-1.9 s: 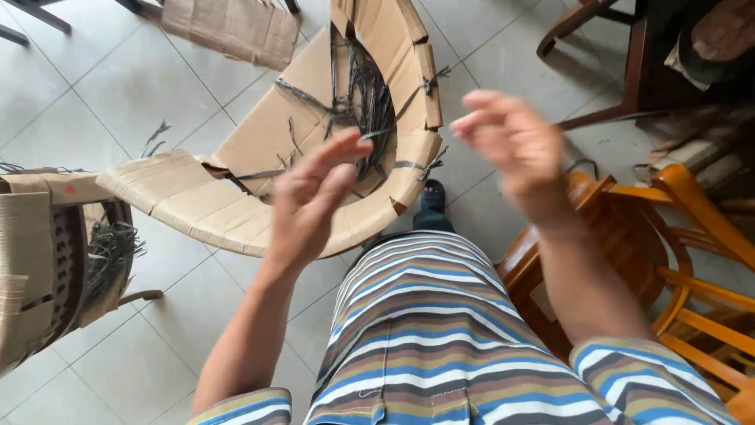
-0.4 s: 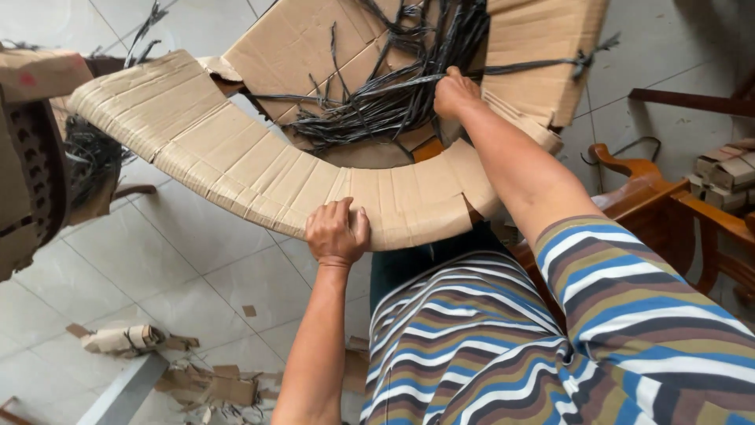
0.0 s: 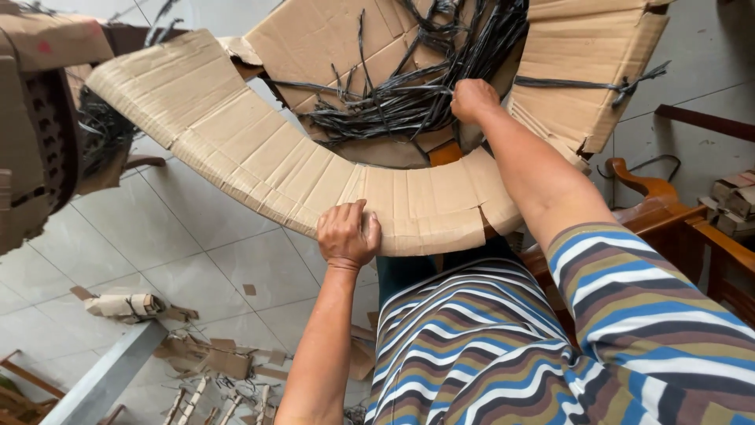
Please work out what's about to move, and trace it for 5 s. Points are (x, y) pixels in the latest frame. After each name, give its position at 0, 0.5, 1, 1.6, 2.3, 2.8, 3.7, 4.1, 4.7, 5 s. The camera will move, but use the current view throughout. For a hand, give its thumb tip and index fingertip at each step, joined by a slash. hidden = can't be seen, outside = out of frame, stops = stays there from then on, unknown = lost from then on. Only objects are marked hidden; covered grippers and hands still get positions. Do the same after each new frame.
black plastic twine strand: (429, 90) (409, 120) (395, 220) (429, 214) (456, 234) (482, 254) (351, 233) (327, 227) (281, 214) (232, 218)
left hand: (371, 215)/(366, 202) (374, 216)/(368, 204) (387, 189)/(398, 188) (324, 105)/(337, 112) (297, 103)/(314, 113) (284, 121)/(276, 104) (353, 245)/(371, 243) (289, 199)/(302, 197) (230, 191)/(240, 201) (194, 195)/(203, 215)
right hand: (461, 100)/(459, 100) (430, 136)/(421, 127) (413, 250)/(404, 237) (535, 302)/(520, 308) (600, 325)/(576, 332) (607, 366)/(595, 367) (350, 295)/(360, 245) (354, 255)/(348, 247) (322, 232)/(320, 228) (267, 230)/(267, 229)

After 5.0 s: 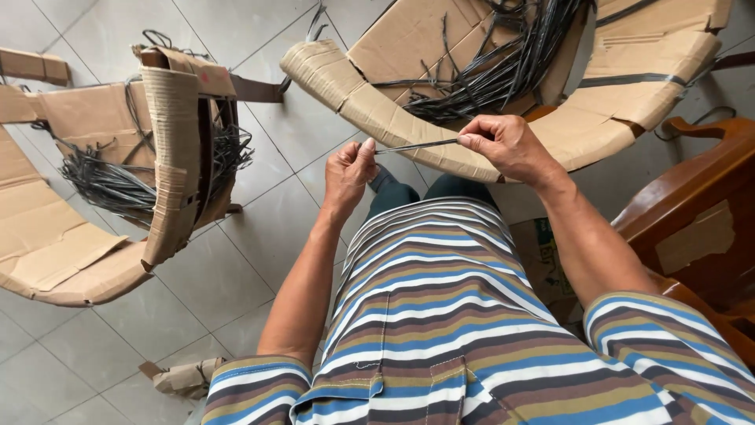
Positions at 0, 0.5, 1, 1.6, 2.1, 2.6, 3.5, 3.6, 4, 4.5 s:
black plastic twine strand: (415, 146) (447, 69) (390, 72) (377, 80) (372, 70) (377, 69) (381, 81) (382, 80) (385, 80) (373, 74)
left hand: (373, 139)/(376, 161) (324, 161)/(335, 170) (347, 142)/(352, 143) (359, 130)/(360, 131) (353, 131)/(353, 132) (338, 119)/(336, 120) (327, 126)/(334, 119) (325, 125)/(331, 122) (336, 125)/(338, 128) (351, 145)/(350, 141)
right hand: (461, 137)/(458, 139) (482, 54)/(483, 59) (429, 64)/(428, 68) (383, 81)/(380, 88) (378, 77)/(377, 83) (387, 64)/(394, 71) (395, 81)/(397, 93) (396, 79)/(395, 90) (398, 76)/(396, 85) (383, 58)/(379, 72)

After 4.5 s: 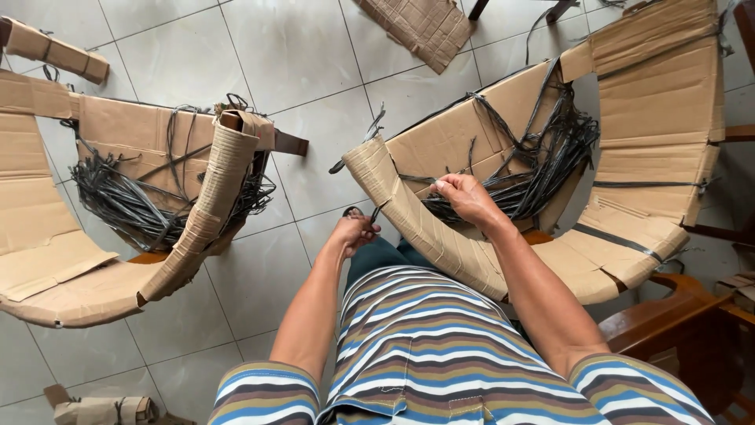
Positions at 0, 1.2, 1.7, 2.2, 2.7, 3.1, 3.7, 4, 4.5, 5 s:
black plastic twine strand: (415, 181) (420, 184) (413, 185) (352, 210) (378, 174) (387, 179) (387, 186) (390, 187) (381, 186) (374, 192)
left hand: (374, 227)/(372, 221) (375, 200)/(382, 197) (387, 185)/(390, 185) (305, 212)/(314, 218) (382, 191)/(377, 176) (391, 186)/(391, 186) (381, 182)/(382, 184) (380, 181)/(380, 184) (378, 174)/(380, 179) (374, 174)/(377, 186)
right hand: (437, 182)/(429, 190) (442, 197)/(441, 201) (426, 197)/(424, 201) (406, 176)/(405, 184) (382, 189)/(388, 192) (397, 173)/(389, 170) (399, 179)/(397, 182) (409, 183)/(407, 176) (387, 193)/(387, 174) (381, 194)/(381, 191)

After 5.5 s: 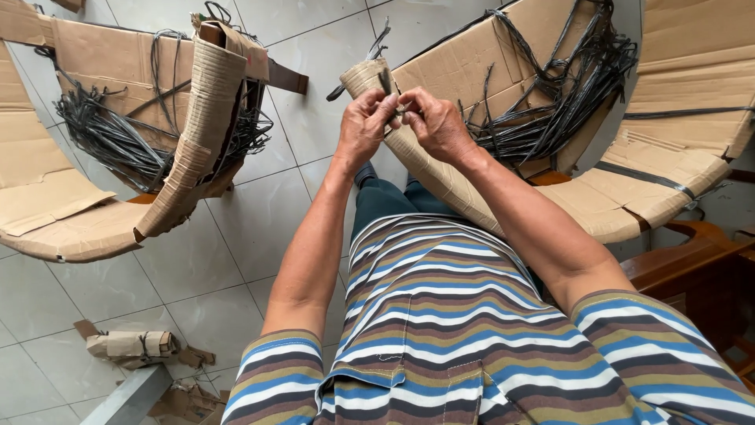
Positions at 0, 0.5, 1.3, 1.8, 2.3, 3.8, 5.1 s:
black plastic twine strand: (395, 113) (384, 105) (384, 101) (386, 99) (385, 100) (377, 102) (373, 99)
left hand: (398, 92)/(402, 99) (379, 88)/(385, 102) (378, 84)/(383, 99) (383, 83)/(387, 98) (382, 82)/(386, 98) (378, 83)/(382, 95) (376, 83)/(379, 94)
right hand: (406, 117)/(398, 103) (401, 111)/(391, 103) (395, 103)/(391, 97) (400, 102)/(393, 88) (392, 103)/(391, 93) (392, 105)/(388, 103) (381, 106)/(379, 105)

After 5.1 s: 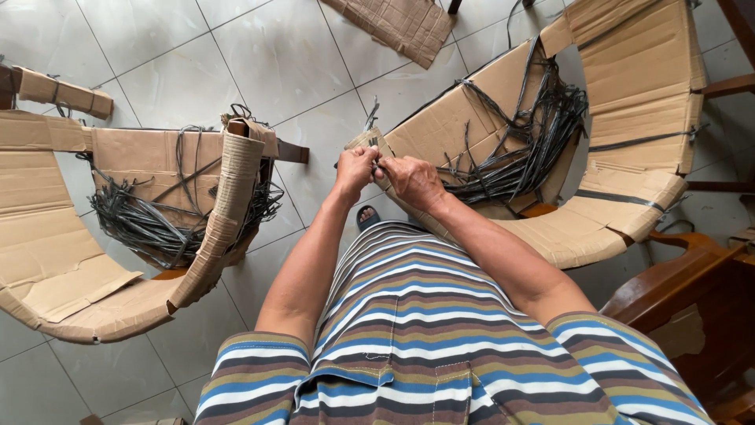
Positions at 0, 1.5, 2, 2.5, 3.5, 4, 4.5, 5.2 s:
black plastic twine strand: (376, 163) (387, 173) (385, 174) (394, 170) (384, 163) (377, 164) (383, 170) (383, 172)
left hand: (377, 150)/(380, 158) (370, 184)/(368, 189) (360, 190)/(359, 197) (368, 177)/(370, 182) (387, 170)/(386, 168) (379, 168)/(378, 168) (377, 168)/(375, 165) (376, 176)/(368, 164)
right hand: (385, 168)/(382, 167) (406, 162)/(403, 165) (410, 161)/(409, 164) (419, 161)/(418, 165) (388, 163)/(381, 160) (388, 172)/(389, 170) stops

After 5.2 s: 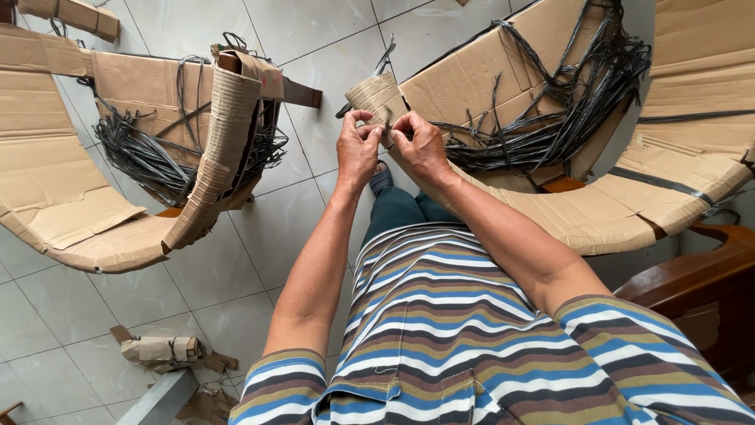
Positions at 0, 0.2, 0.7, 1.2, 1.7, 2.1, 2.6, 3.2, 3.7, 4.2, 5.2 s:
black plastic twine strand: (387, 128) (387, 128) (384, 129) (387, 133) (388, 132) (393, 133) (394, 133) (396, 129) (395, 131) (397, 130) (405, 127)
left hand: (378, 131)/(371, 117) (377, 132)/(369, 117) (381, 133)/(367, 116) (381, 134)/(365, 118) (381, 134)/(367, 121) (379, 139)/(367, 123) (377, 145)/(373, 130) (376, 145)/(372, 132) (378, 145)/(371, 132) (380, 140)/(375, 135) (444, 163)/(442, 156)
right hand: (392, 133)/(393, 130) (391, 135)/(389, 131) (394, 136)/(386, 132) (392, 139)/(386, 133) (384, 123)/(388, 131) (396, 114)/(399, 127) (407, 109)/(409, 126) (412, 110)/(414, 129) (413, 113)/(416, 131) (412, 107)/(416, 128) (505, 186)/(504, 183)

